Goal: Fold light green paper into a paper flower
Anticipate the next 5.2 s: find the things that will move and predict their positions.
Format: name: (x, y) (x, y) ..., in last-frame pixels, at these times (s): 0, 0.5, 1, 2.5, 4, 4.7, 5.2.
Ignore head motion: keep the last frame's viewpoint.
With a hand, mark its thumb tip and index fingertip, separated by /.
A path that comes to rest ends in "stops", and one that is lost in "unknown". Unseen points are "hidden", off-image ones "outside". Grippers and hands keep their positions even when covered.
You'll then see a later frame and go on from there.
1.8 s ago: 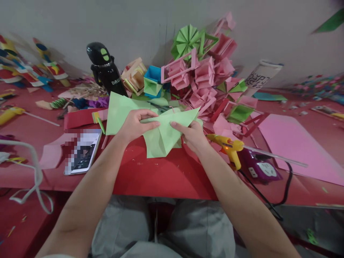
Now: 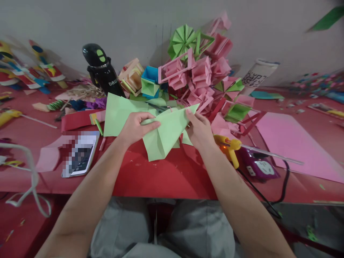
light green paper piece with a pointed tip: (167, 131) (170, 132) (204, 164) (169, 126) stops
left hand: (162, 124)/(157, 125) (165, 126)/(157, 130) (172, 128)/(171, 117) (149, 112)/(142, 107) (147, 109)/(141, 105) (143, 106)/(137, 105) (141, 105)/(136, 105)
right hand: (186, 110)/(184, 115) (194, 105)/(192, 111) (171, 121)/(170, 127) (179, 119)/(181, 116) (181, 116)/(183, 112) stops

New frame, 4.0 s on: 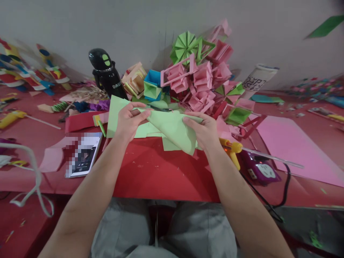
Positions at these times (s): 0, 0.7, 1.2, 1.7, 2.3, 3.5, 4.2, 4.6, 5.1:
light green paper piece with a pointed tip: (172, 128) (174, 128) (173, 128) (172, 127) (164, 134) (159, 136) (163, 131) (164, 130) (166, 128)
left hand: (150, 112)/(144, 107) (146, 109)/(140, 107) (144, 108)/(140, 108) (162, 117)/(159, 118) (148, 107)/(144, 112) (138, 105)/(136, 110) (154, 108)/(151, 115) (156, 109)/(153, 118) (159, 112)/(156, 121)
right hand: (183, 119)/(185, 115) (184, 118)/(186, 116) (183, 119)/(185, 116) (182, 118)/(184, 116) (173, 126)/(175, 122) (168, 128)/(172, 127) (175, 124)/(180, 123) (177, 123)/(181, 123) (180, 121)/(184, 120)

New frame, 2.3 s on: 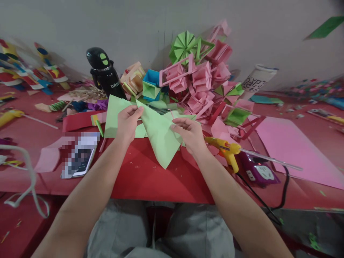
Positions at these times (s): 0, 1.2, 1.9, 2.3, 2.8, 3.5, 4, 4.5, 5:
light green paper piece with a pointed tip: (162, 134) (157, 136) (161, 131) (161, 130) (164, 128) (165, 122) (168, 119) (165, 120) (162, 123)
left hand: (145, 107)/(142, 112) (136, 105)/(134, 110) (151, 108)/(149, 115) (154, 109)/(151, 118) (157, 112)/(154, 121) (159, 116)/(151, 129) (160, 118)/(156, 125) (154, 119)/(152, 125) (150, 118)/(149, 125)
right hand: (171, 126)/(173, 122) (166, 129)/(170, 127) (173, 125)/(178, 124) (175, 123)/(179, 123) (178, 121)/(182, 121) (181, 120)/(185, 119) (183, 118)/(187, 118) (179, 122)/(185, 116) (174, 123)/(176, 123)

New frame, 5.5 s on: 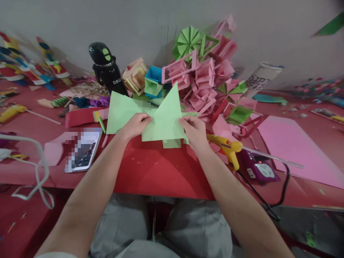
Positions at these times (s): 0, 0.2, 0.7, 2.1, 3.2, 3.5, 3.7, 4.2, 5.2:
light green paper piece with a pointed tip: (165, 120) (165, 119) (160, 125) (149, 133) (150, 140) (151, 137) (153, 134) (156, 129) (162, 118)
left hand: (153, 120)/(149, 126) (153, 117)/(149, 124) (148, 116)/(147, 121) (140, 121)/(142, 123) (161, 126)/(163, 127) (155, 124)/(156, 125) (150, 122)/(151, 123) (146, 120)/(146, 120) (136, 111)/(136, 108)
right hand: (178, 119)/(179, 122) (178, 119)/(179, 122) (171, 126)/(175, 130) (178, 130)/(178, 134) (169, 128)/(164, 131) (172, 126)/(166, 130) (176, 124)/(170, 126) (182, 120)/(178, 124) (206, 107)/(203, 109)

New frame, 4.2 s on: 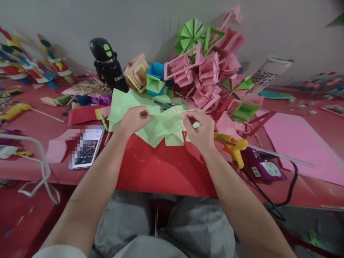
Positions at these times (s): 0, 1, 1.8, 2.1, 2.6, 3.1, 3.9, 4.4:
light green paper piece with a pointed tip: (158, 127) (164, 115) (161, 104) (163, 110) (174, 120) (175, 129) (167, 131) (171, 128)
left hand: (148, 118)/(148, 118) (137, 108)/(137, 106) (147, 107)/(137, 94) (151, 108)/(145, 101) (163, 117)/(162, 111) (158, 122)/(160, 119) (157, 114)/(152, 107) (158, 125)/(159, 119)
right hand: (185, 118)/(181, 121) (211, 103)/(207, 106) (174, 124)/(181, 130) (176, 118)/(175, 121) (179, 118)/(179, 117) (180, 122)/(180, 120) (173, 124)/(171, 117) (176, 122)/(179, 113)

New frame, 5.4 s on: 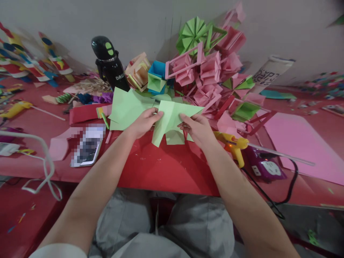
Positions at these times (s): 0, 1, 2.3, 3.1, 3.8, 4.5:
light green paper piece with a pointed tip: (171, 116) (171, 145) (164, 125) (172, 108) (169, 114) (163, 103)
left hand: (165, 112)/(164, 115) (170, 127)/(158, 128) (161, 120)/(161, 117) (155, 108)/(158, 106) (159, 121)/(160, 116) (155, 107)/(153, 110)
right hand: (179, 113)/(185, 121) (173, 120)/(176, 128) (178, 118)/(180, 125) (171, 126)/(176, 122) (173, 122)/(176, 116) (195, 105)/(182, 110)

